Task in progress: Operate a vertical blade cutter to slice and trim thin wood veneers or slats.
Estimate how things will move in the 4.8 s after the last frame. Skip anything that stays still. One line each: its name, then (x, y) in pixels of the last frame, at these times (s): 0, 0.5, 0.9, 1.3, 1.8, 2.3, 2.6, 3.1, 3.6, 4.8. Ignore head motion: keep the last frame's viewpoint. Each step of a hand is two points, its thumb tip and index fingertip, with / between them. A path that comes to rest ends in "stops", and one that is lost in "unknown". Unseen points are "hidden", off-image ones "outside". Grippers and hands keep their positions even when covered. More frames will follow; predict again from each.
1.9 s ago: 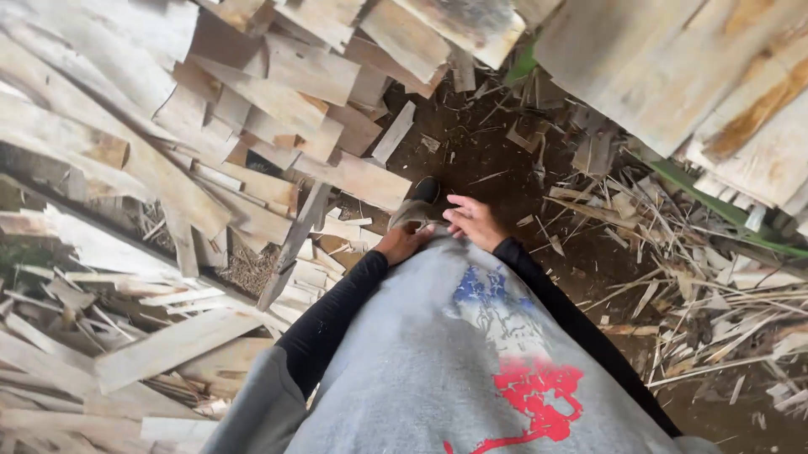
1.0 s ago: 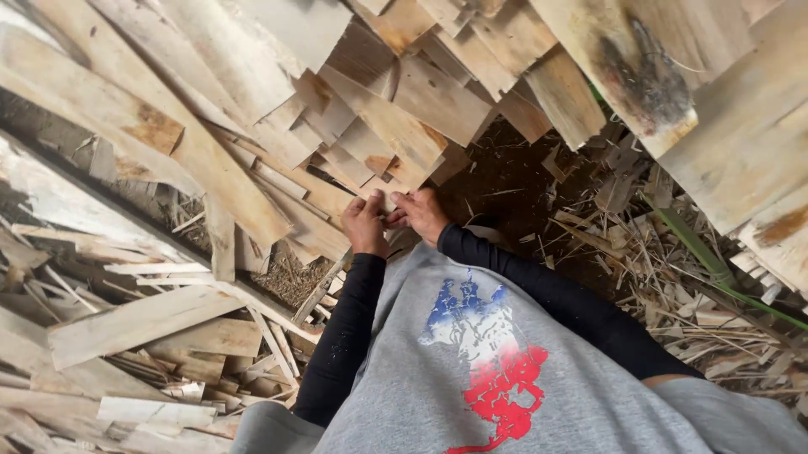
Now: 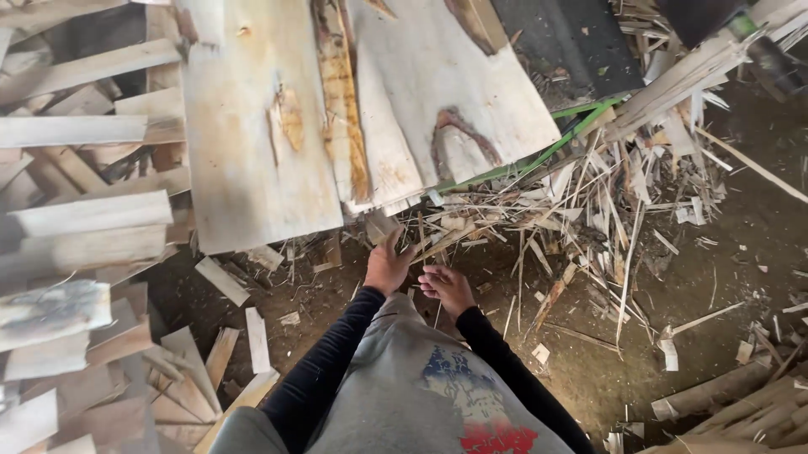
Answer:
left hand: (413, 246)/(399, 225) (442, 159)/(419, 126) (450, 147)/(432, 113) (490, 123)/(467, 99) (495, 150)/(472, 136) (473, 35)/(459, 29) (441, 63)/(432, 59) (402, 188)/(400, 175) (518, 41)/(504, 18) (562, 106)/(542, 91)
right hand: (428, 275)/(423, 270) (558, 73)/(559, 65) (540, 67)/(544, 52) (528, 63)/(523, 48) (528, 40)/(535, 22) (511, 111)/(494, 95) (485, 159)/(471, 151) outside outside (581, 46)/(579, 47)

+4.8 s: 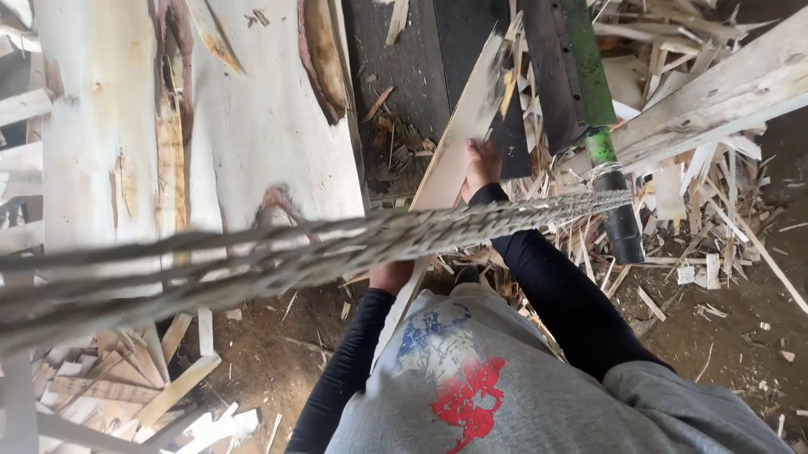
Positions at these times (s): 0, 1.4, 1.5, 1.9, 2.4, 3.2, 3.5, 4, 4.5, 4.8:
long pale veneer strip: (452, 164) (453, 122) (442, 120) (429, 100) (448, 97) (476, 145) (491, 146) (441, 148) (417, 122) (416, 118)
green cutter blade with handle: (574, 69) (602, 75) (573, 86) (593, 76) (605, 72) (626, 85) (647, 80) (647, 78) (608, 83) (607, 80)
left hand: (406, 231)/(393, 209) (436, 112)/(438, 105) (434, 115)/(437, 108) (412, 105)/(416, 97) (445, 156)/(418, 109) (476, 170)/(472, 154) (478, 190)/(472, 173) (421, 146)/(425, 136) (401, 109)/(409, 101) (402, 106)/(412, 99)
right hand: (469, 140)/(470, 139) (629, 223)/(633, 210) (593, 241)/(604, 226) (605, 249)/(622, 227) (608, 233)/(628, 223) (628, 241)/(629, 232) (636, 244)/(633, 227) (637, 244)/(644, 206) (610, 247)/(635, 207) (623, 248)/(645, 210)

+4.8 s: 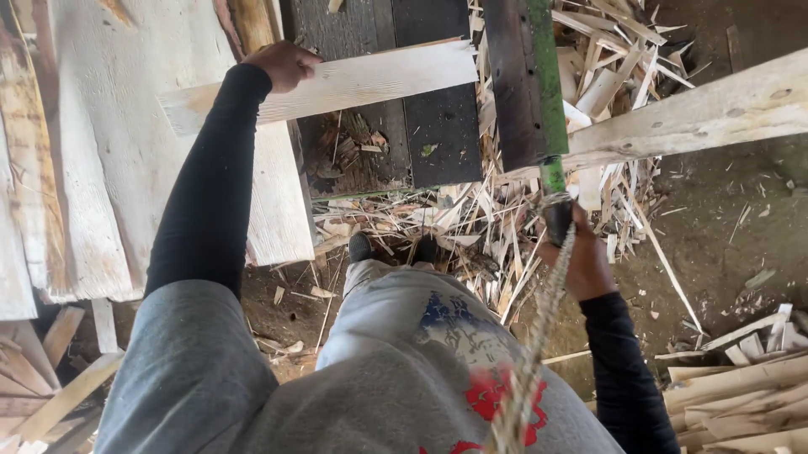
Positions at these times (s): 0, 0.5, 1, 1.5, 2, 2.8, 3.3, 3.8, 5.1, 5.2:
long pale veneer strip: (331, 86) (350, 79) (311, 159) (271, 191) (217, 304) hidden hidden hidden hidden hidden
wide pale veneer sheet: (13, 252) (13, 252) (13, 252) (13, 252) (13, 252) (13, 252) (13, 252) outside (146, 261) (150, 260)
yellow-brown veneer piece: (32, 177) (32, 177) (32, 177) (32, 177) (32, 177) (32, 177) (32, 177) (157, 183) (148, 166) (152, 170)
green cutter blade with handle: (530, 82) (500, 82) (438, 60) (275, 255) stops
left hand: (310, 74)/(323, 65) (312, 75)/(324, 68) (309, 195)/(307, 183) (300, 237)/(285, 221) (246, 342)/(228, 335) (174, 357)/(159, 340) (156, 321)/(113, 333) (71, 349)/(83, 345) (200, 354)/(215, 336) (196, 353)/(209, 335)
right hand: (542, 248)/(565, 208) (502, 239)/(528, 208) (502, 226)/(513, 197) (454, 250)/(452, 236) (333, 318)/(326, 310) (202, 333)/(180, 308) (327, 271)/(329, 241) (302, 302)/(297, 277) (199, 362)/(182, 324) (203, 370)/(185, 334)

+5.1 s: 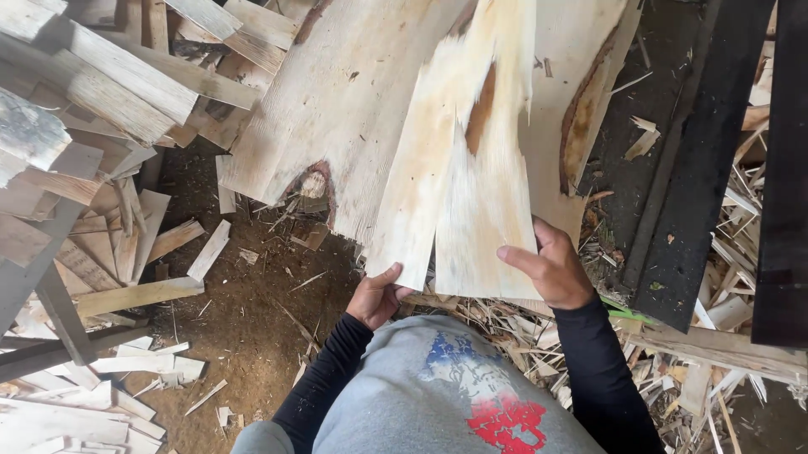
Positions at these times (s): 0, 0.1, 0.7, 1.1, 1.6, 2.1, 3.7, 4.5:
wide pale veneer sheet: (461, 164) (464, 165) (408, 143) (399, 152) (373, 144) (441, 112) stops
yellow-brown veneer piece: (481, 111) (482, 115) (536, 154) (526, 157) (612, 212) (669, 246) (689, 205) (685, 179)
green cutter blade with handle: (785, 202) (785, 202) (785, 202) (785, 202) (785, 202) (785, 202) outside outside
left hand: (392, 261)/(402, 256) (391, 258)/(401, 253) (325, 222)/(330, 219) (332, 227)/(328, 218) (298, 202)/(310, 206) (477, 292)/(475, 297) (643, 160)/(639, 153) (643, 141)/(641, 135)
right hand: (504, 250)/(498, 218) (504, 258)/(499, 226) (480, 244)/(486, 228) (471, 225)/(481, 219) (588, 278)/(593, 273) (622, 328)/(631, 315) (760, 382)/(778, 375) (683, 370)/(704, 359)

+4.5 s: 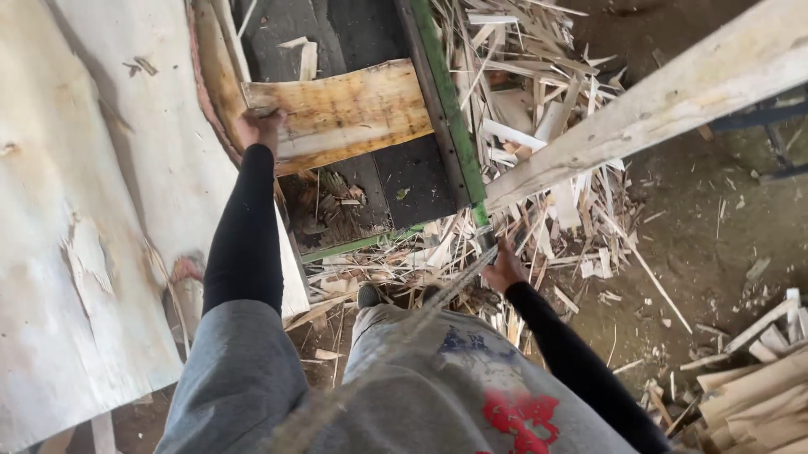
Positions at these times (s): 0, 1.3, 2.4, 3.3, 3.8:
yellow-brown veneer piece: (341, 116) (342, 103) (342, 103) (325, 120) (361, 115)
green cutter blade with handle: (448, 107) (463, 101) (454, 115) (450, 101) (461, 107)
left hand: (282, 112)/(277, 108) (318, 114)/(289, 123) (356, 131)/(344, 129) (353, 147)/(347, 146) (332, 145)/(288, 123)
right hand: (487, 265)/(497, 240) (500, 246)/(522, 216) (500, 258)/(512, 227) (496, 258)/(509, 236) (501, 256)/(512, 237)

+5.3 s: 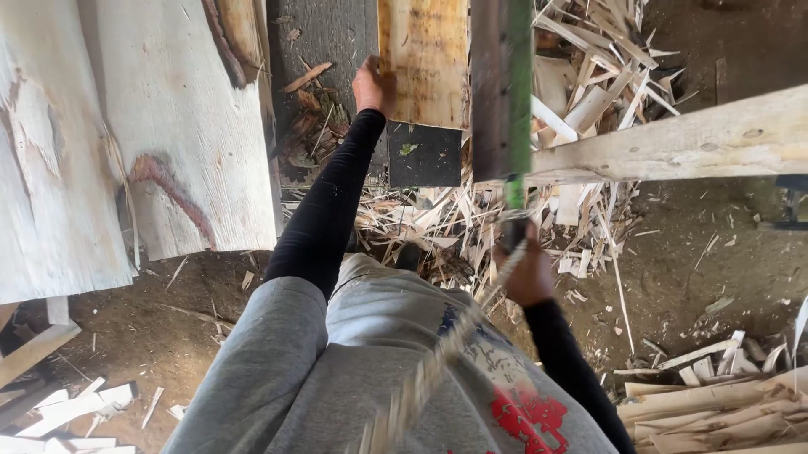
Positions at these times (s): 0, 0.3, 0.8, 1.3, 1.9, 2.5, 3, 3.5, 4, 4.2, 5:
yellow-brown veneer piece: (424, 53) (412, 48) (357, 74) (372, 148) (224, 253) (40, 314) (29, 293) (23, 418) hidden hidden hidden
green cutter blade with handle: (505, 88) (488, 85) (490, 70) (482, 52) stops
left hand: (390, 71)/(382, 61) (384, 76)/(371, 65) (353, 134)/(345, 122) (361, 226)/(358, 203) (241, 325)/(230, 298) (92, 373)/(90, 355) (54, 390)/(70, 351) (70, 419)/(76, 397) outside outside (51, 267)/(68, 259)
right hand: (495, 248)/(515, 221) (467, 244)/(489, 223) (490, 254)/(500, 228) (512, 244)/(482, 225) (304, 304)/(303, 281) (132, 352)/(134, 331) (132, 318)/(131, 279) (18, 419)/(23, 387) outside (110, 414)/(119, 395) (226, 277)/(227, 265)

